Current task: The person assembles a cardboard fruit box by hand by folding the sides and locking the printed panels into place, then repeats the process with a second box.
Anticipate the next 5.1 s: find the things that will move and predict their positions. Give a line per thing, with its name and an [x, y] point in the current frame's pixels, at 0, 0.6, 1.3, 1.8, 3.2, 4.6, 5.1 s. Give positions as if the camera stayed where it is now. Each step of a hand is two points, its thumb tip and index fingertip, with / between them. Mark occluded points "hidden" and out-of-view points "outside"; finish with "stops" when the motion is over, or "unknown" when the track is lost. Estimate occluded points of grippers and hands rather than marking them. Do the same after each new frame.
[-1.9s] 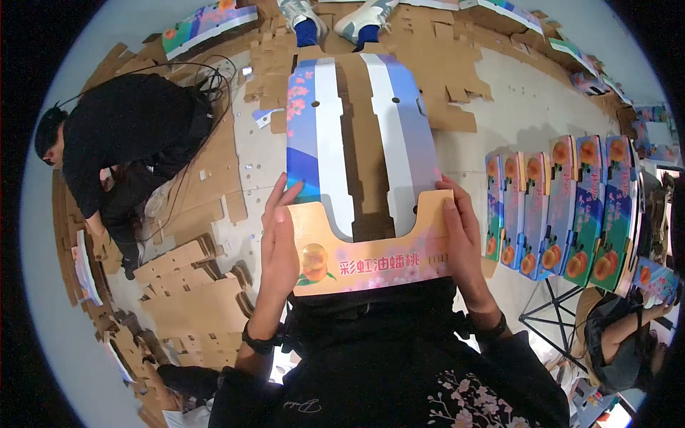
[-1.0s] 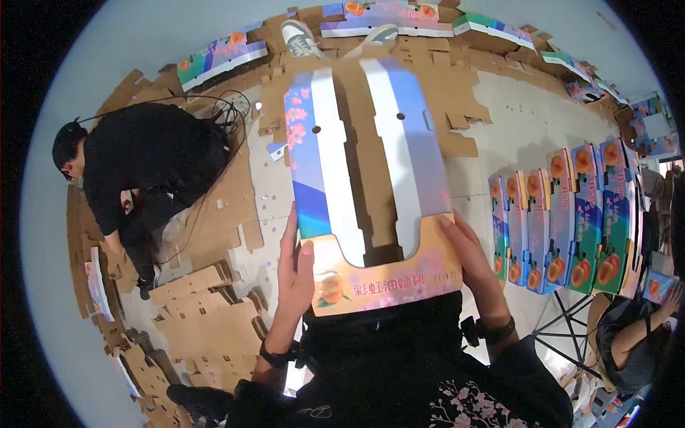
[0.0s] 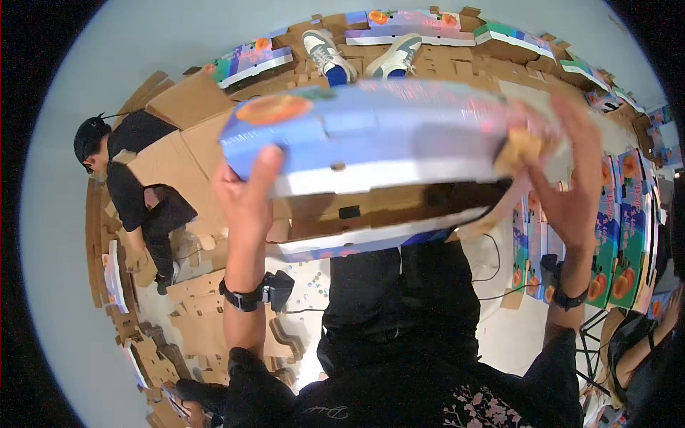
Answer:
printed cardboard peach box: [369, 171] [384, 134] [394, 222] [398, 224] [396, 233] [391, 211] [385, 213]
left hand: [267, 152]/[262, 133] [271, 118]/[296, 90] [315, 271]/[294, 244] [357, 299]/[354, 270] [326, 324]/[350, 277] [324, 238]/[333, 225] [323, 278]/[304, 239]
right hand: [538, 156]/[548, 103] [465, 168]/[469, 90] [470, 260]/[485, 224] [457, 292]/[479, 240] [473, 314]/[461, 261] [458, 226]/[454, 206] [461, 239]/[457, 214]

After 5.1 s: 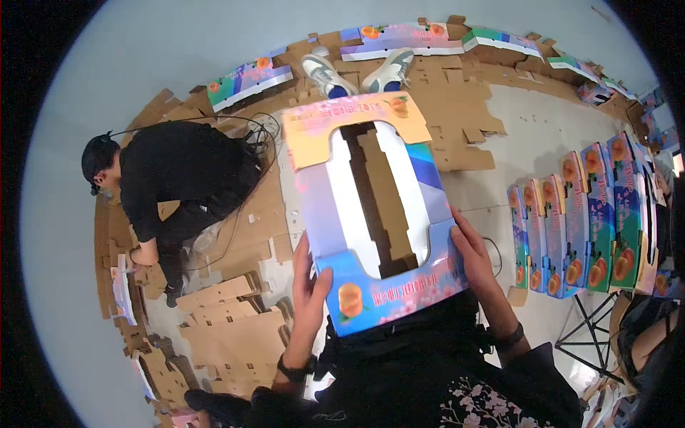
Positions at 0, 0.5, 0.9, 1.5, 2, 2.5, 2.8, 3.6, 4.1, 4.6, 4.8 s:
printed cardboard peach box: [380, 209] [331, 188] [352, 157] [365, 117] [308, 185] [343, 169] [393, 194] [398, 239] [398, 241] [402, 241] [411, 247]
left hand: [326, 270]/[308, 236] [352, 335]/[336, 288] [382, 307]/[351, 256] [410, 246]/[376, 204] [275, 271]/[264, 256] [281, 259]/[279, 242] [345, 274]/[324, 187] [365, 316]/[365, 270] [374, 313]/[369, 264] [388, 311]/[375, 258] [399, 309]/[391, 272]
right hand: [453, 230]/[449, 209] [500, 234]/[487, 184] [546, 243]/[574, 206] [425, 247]/[437, 164] [373, 256]/[348, 202] [402, 248]/[378, 186] [449, 289]/[430, 231] [447, 300]/[435, 260] [415, 300]/[425, 253] [421, 299]/[425, 253] [434, 301]/[442, 265]

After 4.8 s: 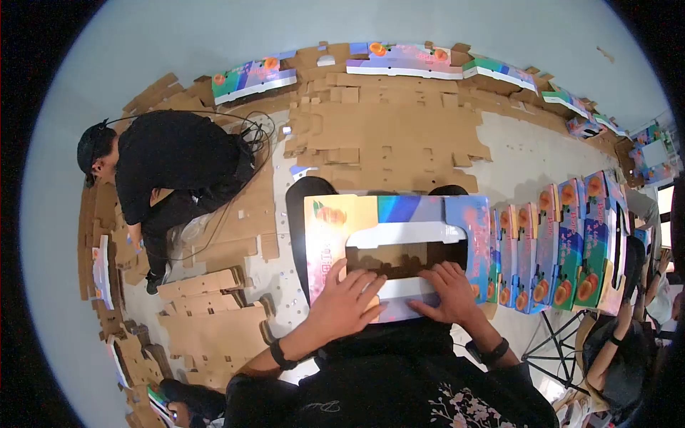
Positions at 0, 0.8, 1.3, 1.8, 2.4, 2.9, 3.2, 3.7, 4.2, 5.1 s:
printed cardboard peach box: [398, 257] [470, 221] [628, 250] [603, 228] [603, 228] [603, 228] hidden hidden hidden hidden
printed cardboard peach box: [387, 139] [387, 139] [387, 139] [387, 139] [370, 130] [377, 106] [351, 148] [376, 213] [380, 230] [382, 219]
left hand: [385, 308]/[381, 277] [384, 290]/[381, 279] [307, 232]/[298, 216] [310, 227]/[303, 211] [309, 221]/[305, 209] [311, 221]/[305, 208] [300, 220]/[288, 210] [329, 285]/[326, 266] [323, 287]/[319, 269] [342, 292]/[339, 274]
right hand: [414, 304]/[423, 274] [461, 304]/[480, 253] [633, 247]/[640, 236] [439, 187]/[440, 182] [398, 175]/[395, 183] [407, 140]/[402, 138] [471, 196]/[463, 192] [475, 230]/[459, 229] [459, 286]/[468, 267] [443, 276]/[452, 265]

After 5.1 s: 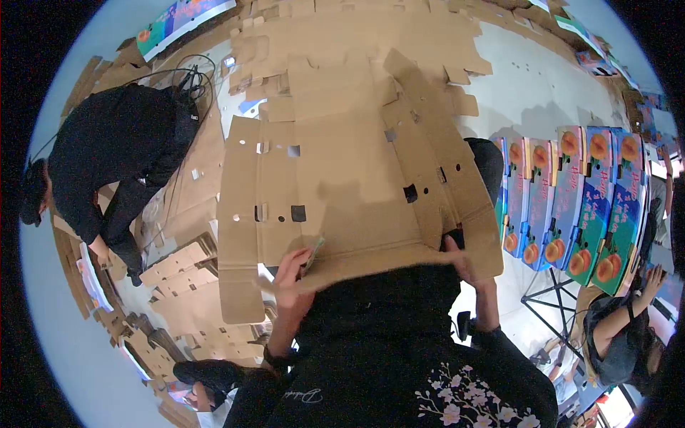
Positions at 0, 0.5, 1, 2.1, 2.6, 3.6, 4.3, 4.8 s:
printed cardboard peach box: [353, 193] [350, 197] [340, 191] [360, 212] [362, 200] [363, 192] [363, 187] [364, 186]
left hand: [316, 272]/[308, 250] [317, 275]/[309, 252] [286, 299]/[277, 287] [298, 285]/[332, 252] [324, 268]/[320, 245] [299, 216]/[306, 203] [298, 211]/[306, 195] [303, 211]/[301, 191]
right hand: [446, 240]/[457, 224] [453, 236]/[485, 182] [436, 229]/[454, 186] [441, 275]/[413, 244] [433, 242]/[423, 227] [434, 201]/[430, 189] [434, 197]/[425, 191] [429, 196]/[428, 186]

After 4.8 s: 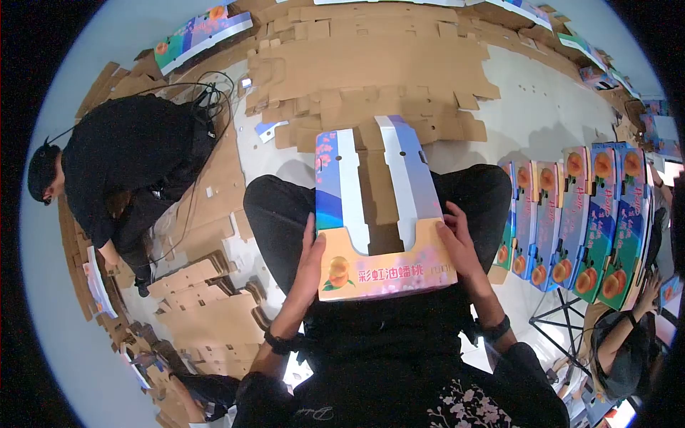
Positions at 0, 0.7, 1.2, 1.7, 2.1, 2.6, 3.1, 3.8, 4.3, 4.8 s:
printed cardboard peach box: [380, 212] [364, 145] [344, 200] [344, 137] [353, 160] [373, 223] [372, 221] [371, 223] [371, 218] [381, 204]
left hand: [320, 235]/[318, 215] [279, 222]/[205, 165] [275, 241]/[258, 190] [136, 170]/[163, 128] [236, 164]/[257, 131] [313, 231]/[324, 218] [310, 277]/[302, 264] [334, 298]/[325, 274] [338, 271]/[308, 239] [321, 263]/[319, 256]
right hand: [442, 222]/[440, 212] [455, 263]/[489, 185] [461, 283]/[465, 226] outside outside outside [474, 277]/[482, 259] [435, 284]/[440, 255] [422, 259]/[441, 213] [447, 250]/[446, 221]

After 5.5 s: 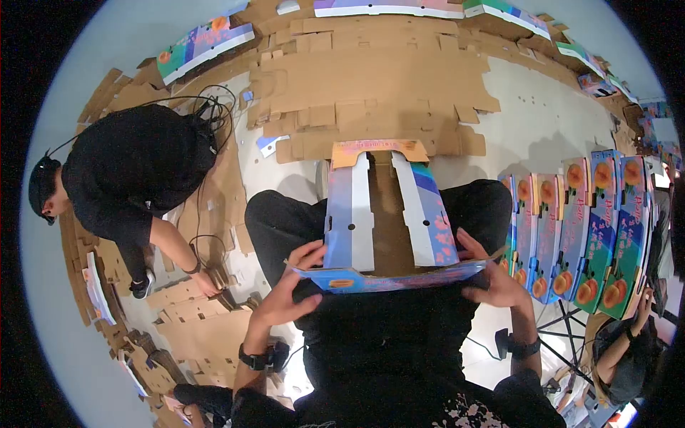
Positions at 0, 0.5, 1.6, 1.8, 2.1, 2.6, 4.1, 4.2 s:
printed cardboard peach box: [389, 219] [386, 216] [387, 215] [387, 215] [386, 216] [389, 215] [631, 235] [631, 233]
left hand: [325, 295]/[326, 250] [330, 242]/[316, 221] [327, 221]/[328, 212] [326, 219]/[330, 212] [327, 226]/[331, 214] [339, 229]/[335, 208] [300, 238]/[297, 225] [298, 233]/[295, 221]
right hand: [461, 285]/[458, 237] [457, 224]/[454, 210] [448, 216]/[445, 207] [445, 211]/[441, 209] [443, 216]/[441, 210] [442, 220]/[448, 199] [656, 245]/[659, 240] [662, 240]/[665, 235]

